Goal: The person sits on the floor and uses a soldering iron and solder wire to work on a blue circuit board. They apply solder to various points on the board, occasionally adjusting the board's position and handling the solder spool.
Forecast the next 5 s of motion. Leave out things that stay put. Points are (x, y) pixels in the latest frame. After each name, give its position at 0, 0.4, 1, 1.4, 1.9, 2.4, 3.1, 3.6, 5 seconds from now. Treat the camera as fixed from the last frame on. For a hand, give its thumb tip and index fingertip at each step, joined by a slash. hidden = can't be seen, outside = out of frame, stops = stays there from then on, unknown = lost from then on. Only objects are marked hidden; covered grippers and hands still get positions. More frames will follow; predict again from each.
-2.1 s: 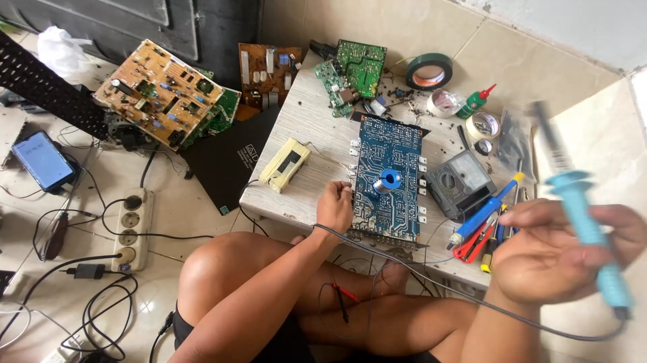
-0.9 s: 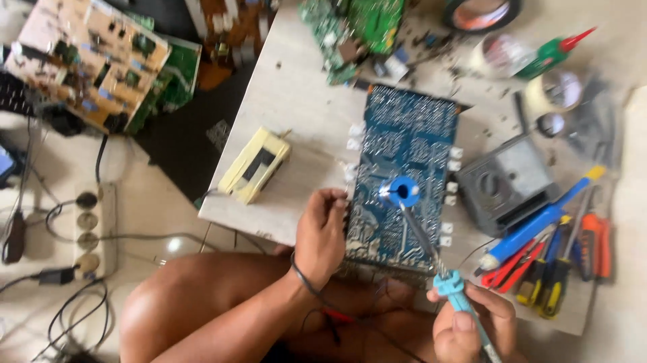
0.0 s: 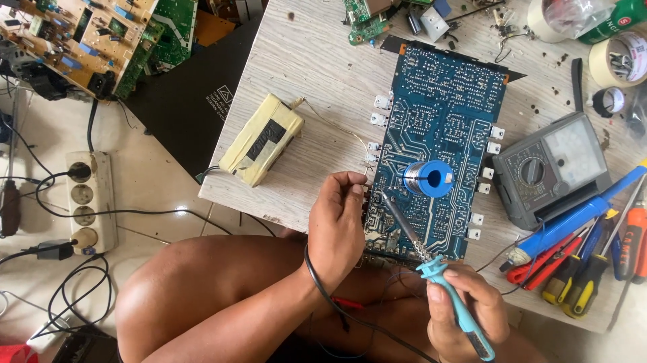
light blue soldering iron: (434, 270) (439, 266) (478, 277) (491, 279) (464, 279) (432, 266) stops
right hand: (435, 287)/(451, 276) (441, 291)/(457, 277) (492, 302)/(500, 289) (503, 301)/(510, 284) (479, 298)/(487, 288) (435, 285)/(449, 275) stops

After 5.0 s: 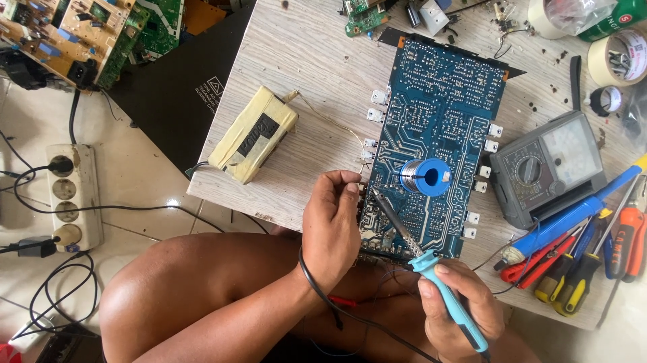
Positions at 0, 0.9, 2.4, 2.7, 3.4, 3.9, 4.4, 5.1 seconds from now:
light blue soldering iron: (425, 263) (447, 270) (519, 306) (625, 360) (630, 362) (610, 344) outside outside
blue spool of solder wire: (427, 176) (427, 176) (427, 176) (427, 176) (427, 176) (432, 187) (380, 299) (370, 323)
left hand: (350, 184)/(359, 180) (351, 185)/(359, 180) (335, 190)/(334, 178) (369, 312)/(371, 321) (446, 271)/(459, 232) (455, 232)/(461, 185) (394, 342)/(392, 290) outside/(370, 319)
right hand: (426, 283)/(442, 271) (451, 295)/(467, 283) (524, 338)/(535, 326) outside outside outside outside outside

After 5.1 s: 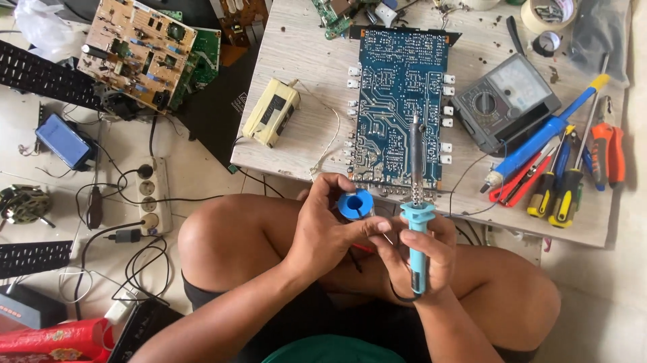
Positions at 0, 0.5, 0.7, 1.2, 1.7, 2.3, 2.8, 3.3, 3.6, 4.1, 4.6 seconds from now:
light blue soldering iron: (418, 213) (441, 162) (453, 176) (474, 251) (435, 215) (435, 218) (433, 215) (430, 210) (429, 208) (431, 203) (430, 210)
blue spool of solder wire: (355, 205) (338, 150) (311, 148) (304, 143) (312, 139) (315, 142) (316, 141) (317, 142) (318, 143) (316, 140) (321, 142)
left hand: (386, 226)/(350, 191) (343, 164)/(349, 145) (334, 149)/(328, 146) (325, 143)/(318, 133) (332, 134)/(323, 124) (336, 136)/(327, 126) stops
right hand: (380, 238)/(410, 233) (406, 189)/(439, 176) (433, 200)/(442, 190) (465, 252)/(464, 249) (440, 239)/(446, 203) (439, 242)/(446, 208) (438, 238)/(444, 205) (436, 231)/(441, 199) (436, 225)/(441, 198) (436, 218)/(442, 195) (438, 228)/(443, 200)

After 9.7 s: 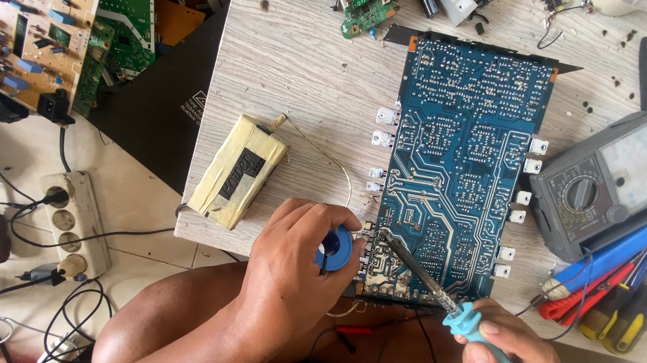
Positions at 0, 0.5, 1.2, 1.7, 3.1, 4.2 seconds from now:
light blue soldering iron: (462, 321) (459, 318) (460, 318) (459, 318) (508, 328) (554, 339)
blue spool of solder wire: (334, 248) (336, 248) (341, 247) (338, 247) (316, 218) (313, 241)
left hand: (366, 245)/(353, 229) (365, 244)/(355, 229) (367, 241)/(358, 227) (367, 242)/(358, 228) (348, 220)/(334, 204) (346, 242)/(341, 234)
right hand: (469, 340)/(484, 319) (467, 344)/(477, 318) (468, 344)/(481, 320) (470, 341)/(478, 317) (525, 348)/(516, 357) outside/(583, 347)

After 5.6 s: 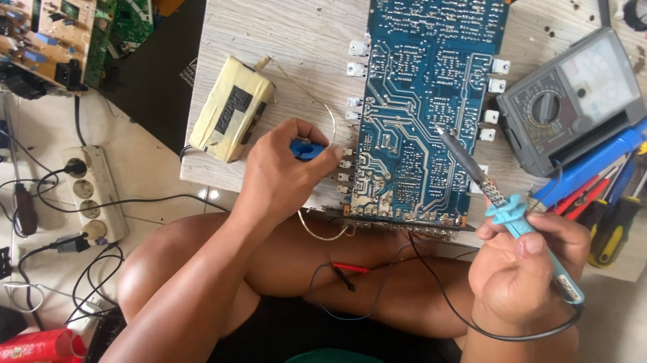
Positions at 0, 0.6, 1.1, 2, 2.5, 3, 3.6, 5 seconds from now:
light blue soldering iron: (508, 211) (507, 210) (507, 209) (502, 211) (504, 211) (497, 236) (482, 232) (493, 235)
blue spool of solder wire: (306, 149) (307, 157) (306, 155) (308, 146) (293, 142) (365, 235) (367, 229) (362, 198)
left hand: (336, 150)/(322, 154) (336, 155)/(326, 163) (333, 154)/(324, 157) (334, 143)/(320, 145) (327, 136)/(307, 133) (399, 256)/(389, 223) (396, 244)/(385, 213) (374, 185)/(374, 170)
right hand: (529, 242)/(535, 223) (528, 240)/(534, 221) (527, 240)/(533, 221) (523, 240)/(528, 221) (526, 241)/(530, 221) (481, 283)/(506, 264) (446, 247)/(486, 259) (515, 250)/(519, 241)

